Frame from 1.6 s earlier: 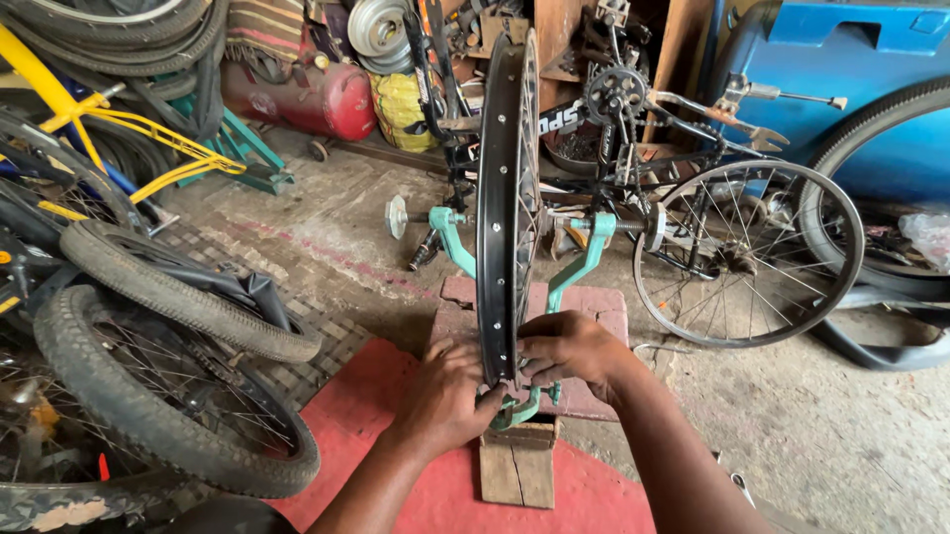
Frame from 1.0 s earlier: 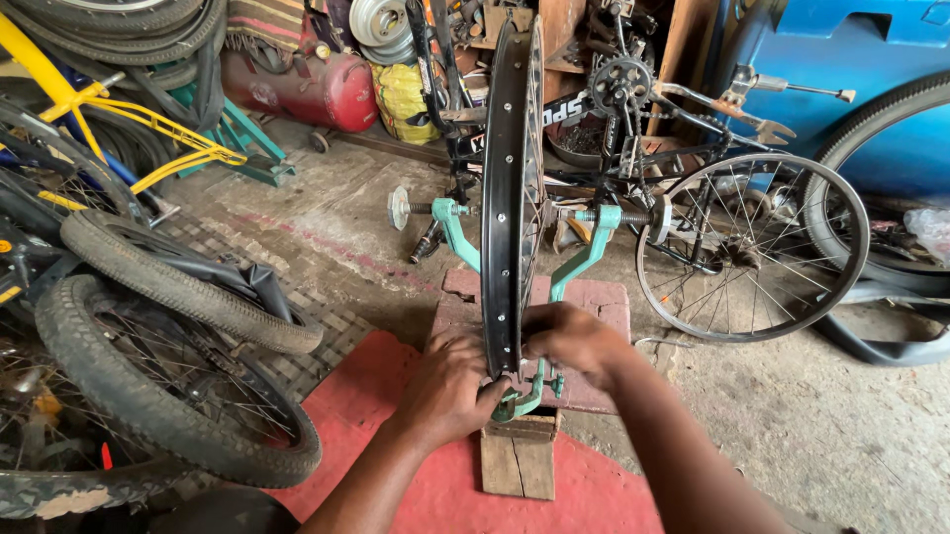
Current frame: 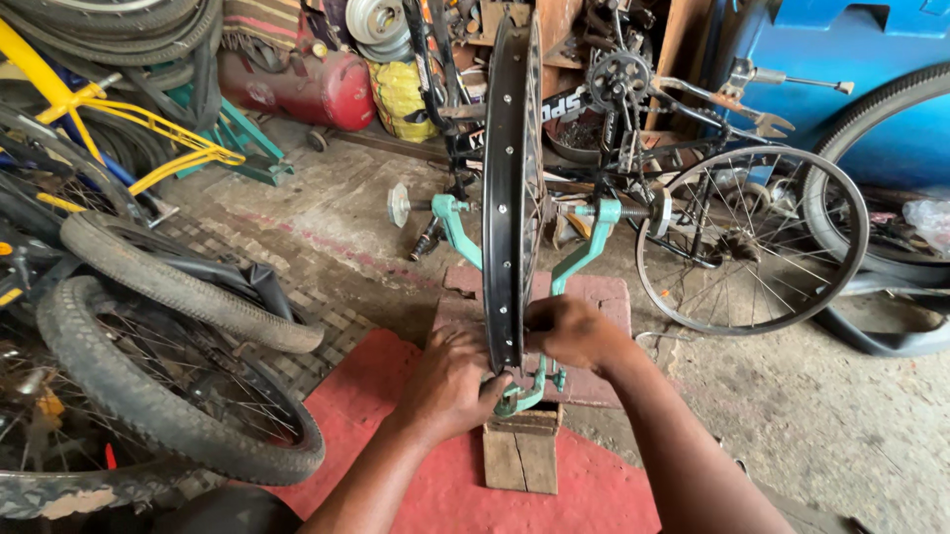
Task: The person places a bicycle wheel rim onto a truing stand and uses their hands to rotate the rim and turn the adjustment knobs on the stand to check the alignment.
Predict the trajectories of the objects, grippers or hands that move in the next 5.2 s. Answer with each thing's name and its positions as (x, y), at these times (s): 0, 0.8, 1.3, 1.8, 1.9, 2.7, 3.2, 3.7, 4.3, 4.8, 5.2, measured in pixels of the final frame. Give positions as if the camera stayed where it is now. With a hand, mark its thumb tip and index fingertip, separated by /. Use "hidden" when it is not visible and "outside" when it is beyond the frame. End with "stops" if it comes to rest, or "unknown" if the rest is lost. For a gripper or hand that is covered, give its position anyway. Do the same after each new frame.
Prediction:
black spoked bicycle wheel rim: (511, 196) (512, 192) (515, 192) (516, 190) (514, 194) (514, 200) (508, 190) (488, 209) (553, 201) (544, 219) (537, 216)
mint green truing stand on pink board: (530, 298) (530, 298) (530, 298) (530, 298) (530, 298) (530, 298) (534, 285) (542, 285) (589, 317) (592, 321) (586, 316)
left hand: (507, 377)/(503, 366) (507, 381)/(495, 369) (508, 382)/(498, 368) (511, 377)/(504, 367) (510, 378)/(504, 366) (511, 387)/(510, 373) (480, 271)/(484, 264) (472, 226)/(462, 216) (500, 225)/(470, 228) (500, 226)/(471, 237) (498, 228)/(466, 249)
right hand: (527, 347)/(519, 328) (531, 335)/(529, 326) (526, 345)/(530, 337) (548, 322)/(546, 307) (547, 322)/(540, 309) (523, 349)/(526, 334) (532, 325)/(528, 311) (519, 331)/(502, 327) (549, 282)/(527, 284) (575, 222)/(563, 204) (564, 229)/(564, 212)

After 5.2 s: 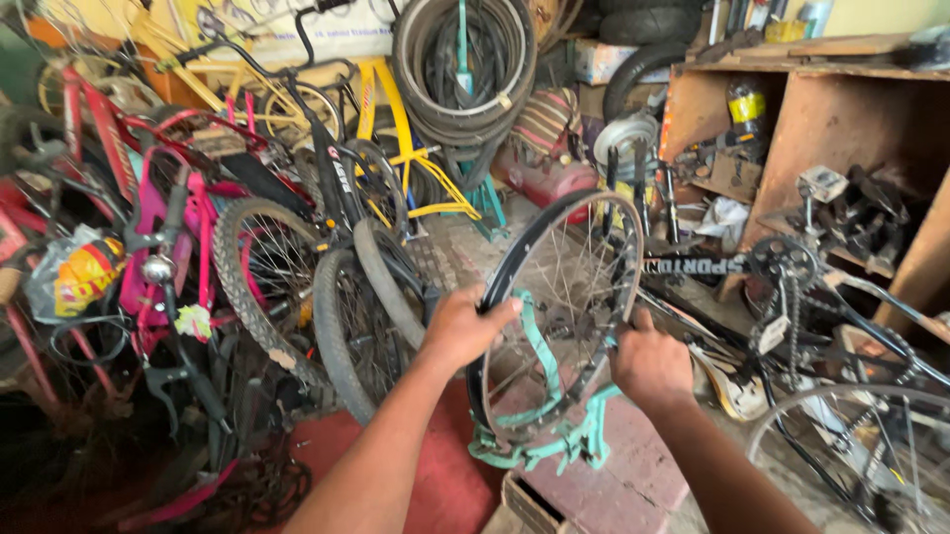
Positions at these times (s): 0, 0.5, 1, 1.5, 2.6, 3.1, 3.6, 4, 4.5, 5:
black spoked bicycle wheel rim: (558, 314) (552, 306) (538, 306) (546, 293) (600, 307) (610, 317) (589, 322) (571, 304) (569, 310) (537, 314)
mint green truing stand on pink board: (557, 408) (553, 399) (539, 398) (542, 393) (587, 397) (593, 409) (581, 410) (568, 397) (575, 396) (566, 400)
left hand: (518, 305)/(500, 310) (554, 346)/(530, 331) (549, 367)/(535, 358) (547, 373)/(546, 368) (624, 395)/(607, 390) (647, 339)/(598, 306) (602, 373)/(567, 325) (569, 356)/(553, 358) (553, 332)/(539, 354) (565, 450)/(548, 415)
right hand: (611, 350)/(622, 337) (610, 334)/(609, 320) (597, 324)/(598, 309) (604, 315)/(604, 306) (610, 316)/(604, 310) (618, 325)/(618, 321) (614, 331)/(610, 328) (607, 328)/(607, 318) (619, 327)/(606, 316) (576, 416)/(569, 411)

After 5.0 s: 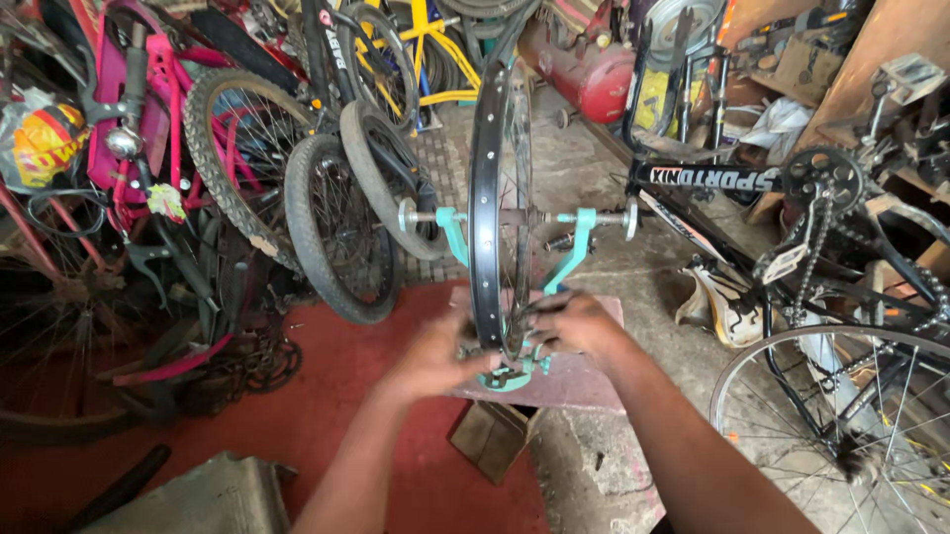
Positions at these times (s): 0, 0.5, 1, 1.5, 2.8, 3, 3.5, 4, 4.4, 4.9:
black spoked bicycle wheel rim: (499, 214) (507, 215) (506, 216) (505, 214) (501, 208) (500, 205) (520, 209) (511, 209) (519, 213) (524, 210)
mint green truing stand on pink board: (520, 304) (519, 307) (518, 308) (520, 306) (511, 302) (507, 299) (509, 298) (516, 302) (534, 305) (540, 301)
left hand: (497, 350)/(488, 315) (506, 361)/(492, 352) (503, 366)/(482, 358) (502, 362)/(484, 356) (481, 304)/(479, 278) (476, 216)/(470, 222) (464, 354)/(467, 335) (483, 341)/(486, 313) (482, 163)/(480, 161) (537, 144)/(523, 125)
right hand: (532, 321)/(530, 315) (521, 325)/(515, 326) (516, 323)/(515, 330) (511, 331)/(516, 335) (590, 229)/(588, 206) (590, 228)/(588, 205) (593, 223)/(594, 200) (590, 224)/(589, 202) (589, 233)/(598, 217) (580, 238)/(610, 221)

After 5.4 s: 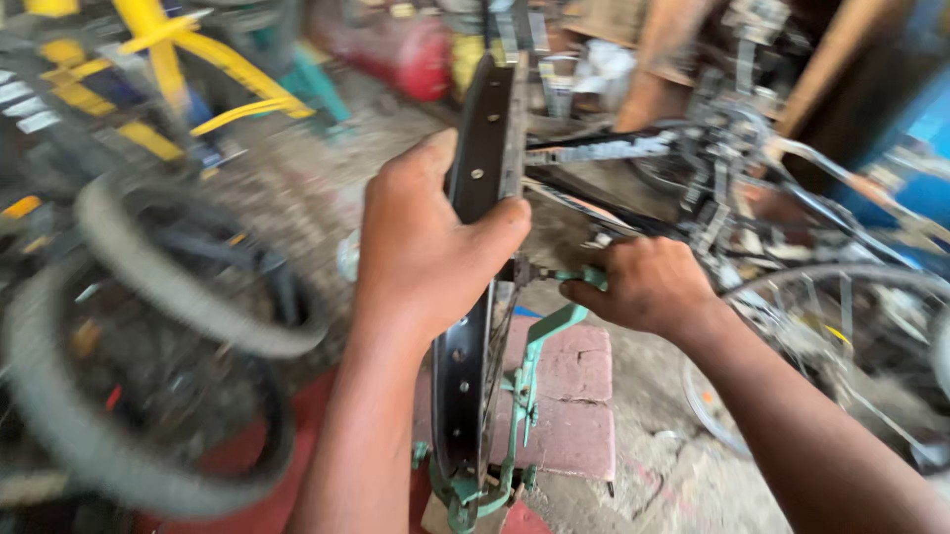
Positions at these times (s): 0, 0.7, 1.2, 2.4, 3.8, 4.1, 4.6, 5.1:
black spoked bicycle wheel rim: (481, 267) (427, 307) (433, 320) stops
mint green truing stand on pink board: (502, 386) (446, 432) (442, 439) (477, 390) stops
left hand: (513, 200)/(491, 186) (461, 252)/(441, 222) (465, 335)/(406, 235) (421, 447)/(429, 420) (394, 485)/(398, 460) (398, 474)/(399, 428) (406, 470)/(400, 441) (400, 467)/(405, 432)
right hand: (563, 292)/(585, 272) (538, 383)/(569, 326) (503, 484)/(535, 448) (495, 465)/(506, 445) (498, 465)/(511, 437) (595, 465)/(615, 452) (545, 451)/(579, 416) (533, 445)/(614, 393)

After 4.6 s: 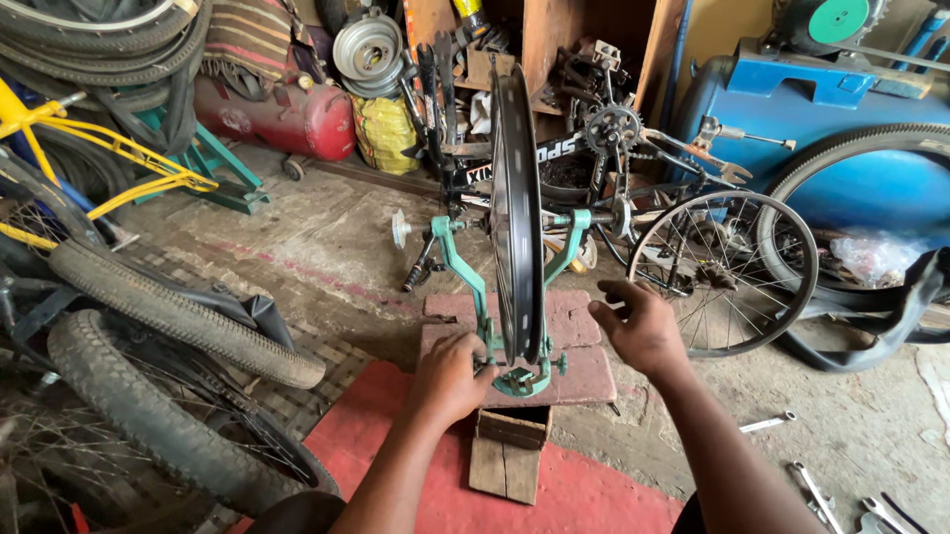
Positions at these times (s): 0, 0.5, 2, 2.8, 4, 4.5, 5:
small metal spoke wrench: hidden hidden (645, 265) (641, 268) (571, 309) (571, 339) (539, 335)
left hand: (494, 369)/(482, 353) (494, 362)/(489, 339) (525, 357)/(512, 350) (524, 350)/(510, 340) (531, 384)/(515, 363) (534, 375)/(517, 368) (522, 363)/(522, 353)
right hand: (592, 306)/(602, 285) (589, 294)/(626, 247) (586, 301)/(619, 258) (582, 304)/(615, 263) (573, 317)/(571, 299) (579, 336)/(575, 317) (546, 335)/(539, 319)

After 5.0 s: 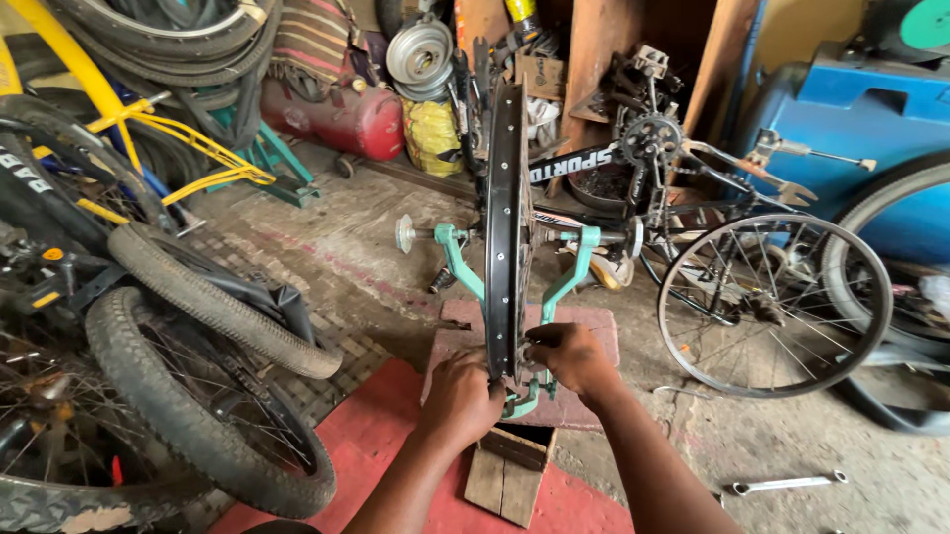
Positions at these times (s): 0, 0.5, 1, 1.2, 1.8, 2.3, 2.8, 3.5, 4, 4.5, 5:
small metal spoke wrench: (527, 353) (520, 359) hidden hidden hidden hidden hidden hidden (690, 297) (551, 348) (542, 350)
left hand: (498, 381)/(500, 371) (498, 383)/(495, 376) (499, 382)/(496, 373) (499, 382)/(495, 374) (499, 305)/(488, 296) (494, 387)/(489, 362) (481, 392)/(475, 359) (477, 377)/(475, 350) (507, 389)/(501, 376) (505, 385)/(504, 376) (515, 384)/(507, 376)
right hand: (532, 354)/(530, 337) (523, 348)/(515, 340) (525, 358)/(510, 348) (518, 360)/(503, 348) (558, 349)/(555, 342) (558, 385)/(561, 371) (556, 385)/(557, 373) (555, 384)/(556, 373) (670, 303)/(670, 287) (553, 354)/(555, 334) (533, 352)/(526, 342)

